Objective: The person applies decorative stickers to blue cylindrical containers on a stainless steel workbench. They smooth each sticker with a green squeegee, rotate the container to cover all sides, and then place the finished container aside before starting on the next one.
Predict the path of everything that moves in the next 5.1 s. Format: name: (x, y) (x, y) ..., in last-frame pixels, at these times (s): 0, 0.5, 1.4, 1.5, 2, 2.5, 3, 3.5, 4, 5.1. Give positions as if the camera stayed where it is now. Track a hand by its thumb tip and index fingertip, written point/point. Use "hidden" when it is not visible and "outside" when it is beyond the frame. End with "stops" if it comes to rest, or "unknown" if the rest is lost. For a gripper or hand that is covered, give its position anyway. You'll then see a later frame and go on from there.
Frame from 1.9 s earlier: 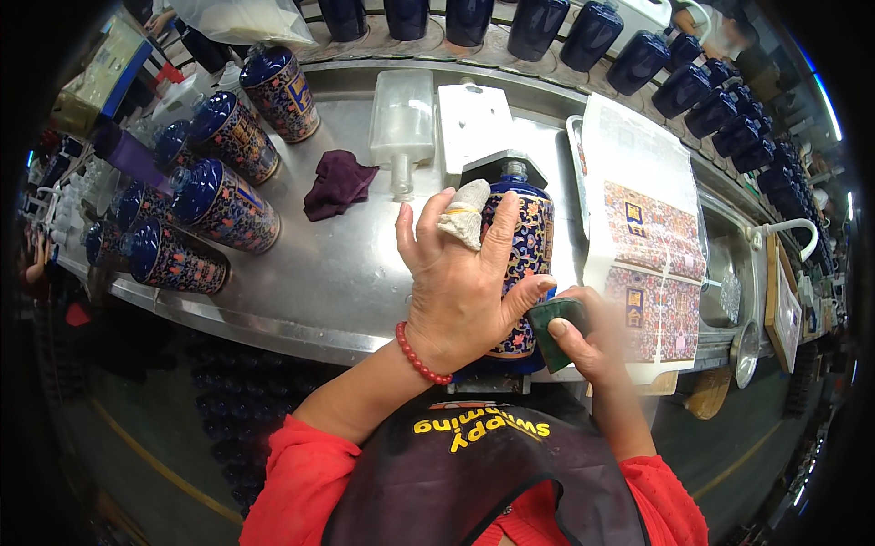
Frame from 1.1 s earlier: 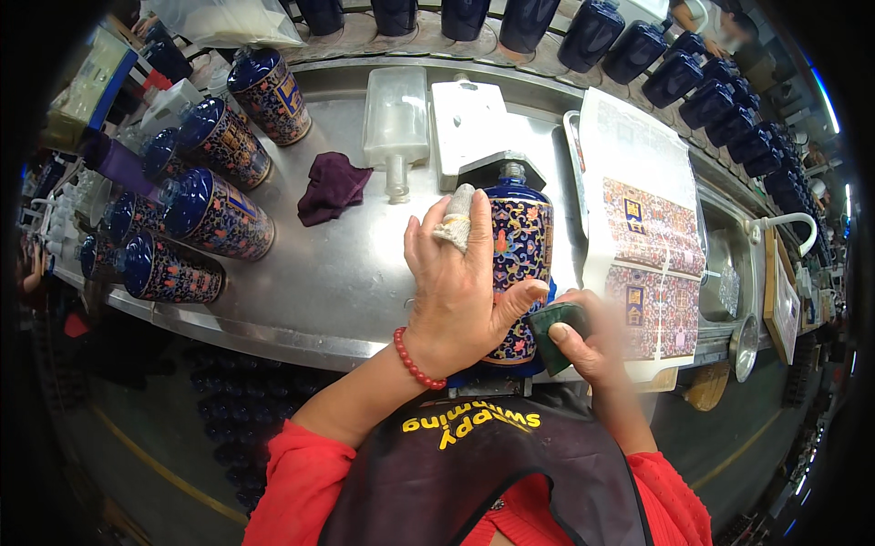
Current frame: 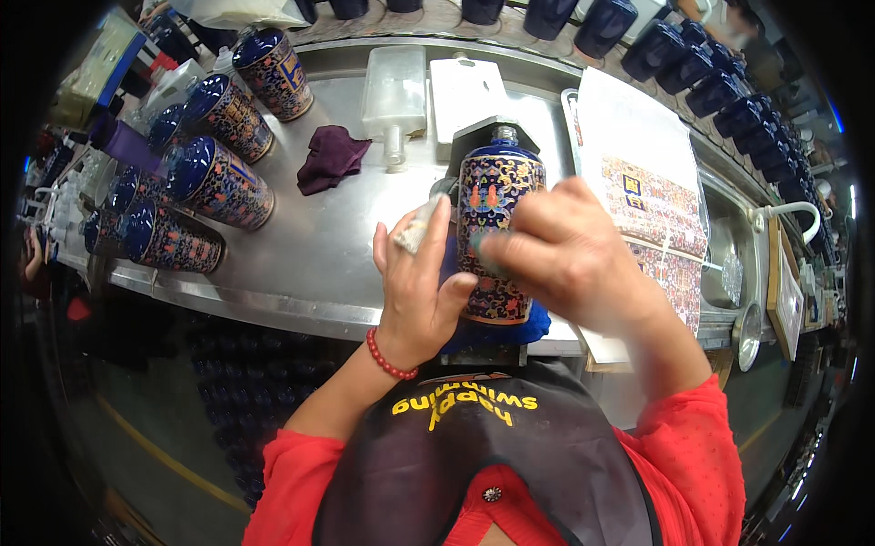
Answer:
green squeegee: (485, 248) (566, 221) (497, 306) (539, 181) (512, 279) (488, 260) (541, 157) (548, 175) (504, 248) (497, 275)
left hand: (486, 285)/(443, 201) (516, 332)/(468, 221) (498, 318)/(457, 230) (500, 320)/(453, 229) (498, 318)/(457, 228) (494, 321)/(450, 232) (496, 320)/(452, 231) (496, 320)/(447, 232) (488, 318)/(447, 233) (495, 323)/(452, 237)
right hand: (523, 252)/(508, 234) (557, 246)/(558, 227) (512, 274)/(493, 259) (520, 247)/(517, 227) (525, 299)/(524, 280) (517, 267)/(516, 252) (526, 222)/(537, 215) (527, 249)/(536, 238) (517, 279)/(527, 276) (520, 278)/(524, 267)

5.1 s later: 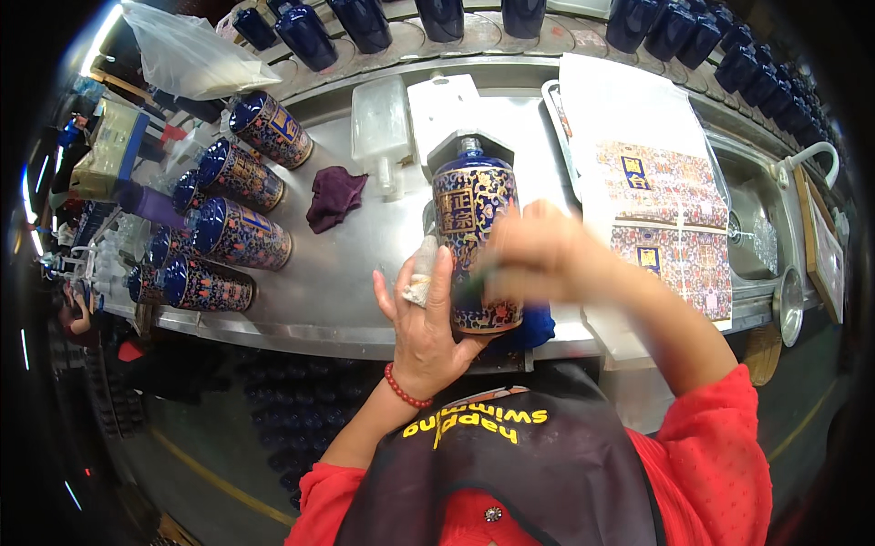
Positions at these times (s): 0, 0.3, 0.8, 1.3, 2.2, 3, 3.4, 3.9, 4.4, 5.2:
green squeegee: (474, 284) (484, 282) (463, 298) (532, 239) (550, 231) (556, 234) (558, 231) (522, 161) (502, 338) (500, 244)
left hand: (499, 330)/(438, 254) (495, 329)/(432, 253) (493, 329)/(433, 253) (499, 351)/(435, 236) (497, 317)/(475, 240) (508, 343)/(500, 261) (489, 287)/(493, 201) (469, 219)/(460, 142) (489, 345)/(431, 254) (498, 324)/(432, 244)
right hand: (500, 283)/(499, 273) (503, 291)/(499, 283) (499, 284)/(500, 278) (526, 273)/(525, 258) (548, 237)/(551, 225) (551, 237)/(553, 225) (555, 241)/(556, 221) (523, 177)/(519, 152) (524, 299)/(507, 295) (525, 298)/(515, 288)

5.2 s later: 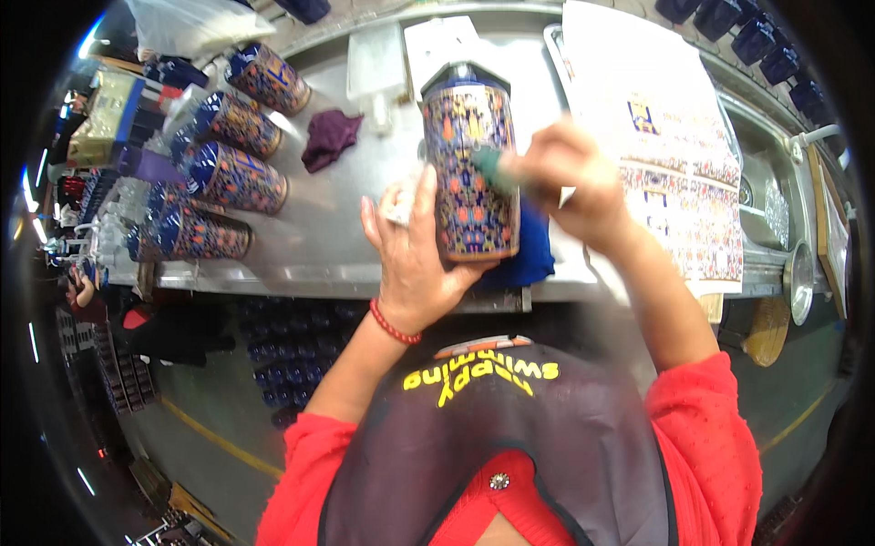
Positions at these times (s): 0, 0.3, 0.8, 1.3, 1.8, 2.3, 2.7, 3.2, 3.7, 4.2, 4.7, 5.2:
blue bottle with floral decal: (472, 167) (472, 170) (472, 169) (470, 170) (469, 170) (472, 166) (472, 162) (473, 169) (472, 174) (495, 176) (367, 100) (271, 89)
green squeegee: (492, 167) (506, 83) (479, 283) (474, 127) (527, 140) (538, 175) (549, 183) (514, 133) (581, 172) hidden hidden hidden
left hand: (494, 260)/(424, 172) (491, 265)/(423, 177) (486, 258)/(421, 178) (488, 264)/(419, 179) (491, 266)/(418, 177) (469, 271)/(409, 150) (485, 267)/(503, 198) (449, 176)/(461, 120) (406, 88)/(436, 90) (471, 70)/(482, 92) (215, 31)/(241, 32) (248, 54)/(231, 62)
right hand: (521, 227)/(509, 212) (502, 156)/(499, 127) (494, 237)/(489, 221) (503, 141)/(486, 125) (523, 132)/(528, 103) (544, 162)/(542, 139) (555, 169)/(555, 146) (524, 120)/(520, 98) (582, 163)/(580, 131) (534, 253)/(529, 195) (480, 152)/(466, 81) (484, 108)/(446, 83)

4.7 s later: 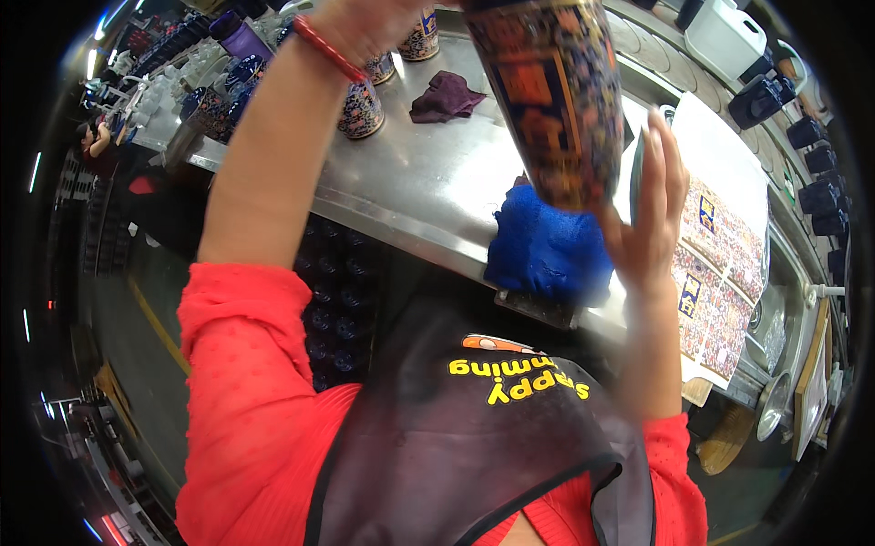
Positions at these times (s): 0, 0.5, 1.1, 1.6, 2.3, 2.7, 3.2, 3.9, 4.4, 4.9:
blue bottle with floral decal: (550, 89) (418, 28) (406, 62) (419, 45) stops
plain blue bottle: outside outside outside (724, 59) (640, 198) (604, 186) (602, 185) (582, 189) (582, 189) (537, 184)
left hand: outside outside (398, 15)/(374, 10) (435, 52)/(431, 36) (585, 264)/(627, 171) (571, 276)/(571, 165) (564, 255)/(541, 152) (563, 236)/(557, 164) (495, 204)/(489, 160) (470, 183)/(474, 149)
right hand: (601, 179)/(638, 124) (610, 147)/(597, 112) (673, 30)/(687, 27) (673, 19)/(687, 20) (669, 95)/(639, 103) (634, 121)/(602, 128) (624, 187)/(620, 161) (757, 245)/(755, 234) (792, 285)/(793, 284) (768, 325)/(770, 326)

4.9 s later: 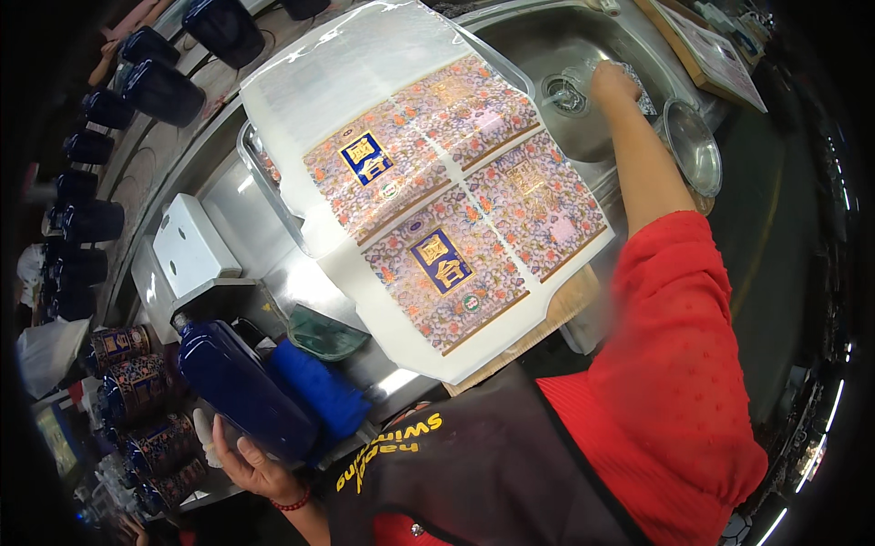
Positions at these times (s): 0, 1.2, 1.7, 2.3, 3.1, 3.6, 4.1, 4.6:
floral decal film: (634, 90) outside (200, 536) (205, 504) outside outside (215, 537) outside
left hand: (234, 440)/(211, 416) (175, 331)/(170, 297) (123, 390)/(133, 376) (107, 391)/(124, 377) (123, 388)/(141, 370) (136, 404)/(155, 384) (137, 432)/(154, 405) (203, 442)/(201, 418)
right hand: (598, 77)/(603, 72) (212, 285)/(191, 257) (81, 365)/(198, 335) (178, 316)/(194, 292) (185, 332)/(180, 315) (188, 403)/(197, 350) (193, 433)/(165, 355) (136, 458)/(131, 423)

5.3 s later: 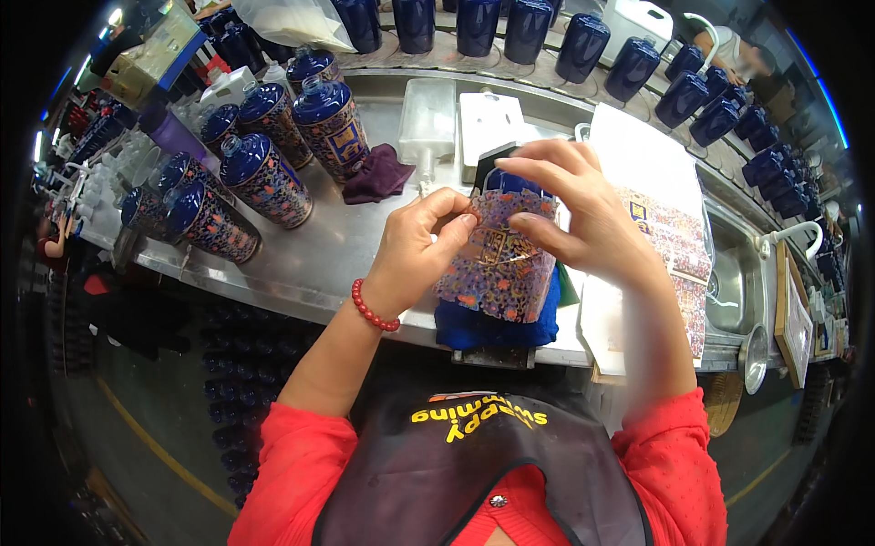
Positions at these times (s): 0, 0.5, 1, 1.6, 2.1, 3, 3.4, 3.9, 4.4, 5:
floral decal film: (503, 255) (499, 259) (499, 259) (502, 250) (504, 251) (528, 237) (585, 265) (514, 248) stops
left hand: (469, 221)/(471, 217) (470, 224)/(471, 217) (470, 227)/(471, 220) (471, 227)/(470, 219) (460, 241)/(465, 239) (465, 242)/(464, 241) (470, 230)/(468, 230) (474, 174)/(469, 185) (468, 174)/(462, 187) (468, 185)/(462, 189)
right hand: (526, 216)/(513, 172) (489, 213)/(479, 186) (485, 217)/(486, 197) (494, 187)/(485, 179) (501, 189)/(506, 187) (574, 171)/(572, 166) (678, 203)/(669, 189) (571, 189)/(559, 191) (581, 194)/(562, 192) (573, 203)/(570, 201)

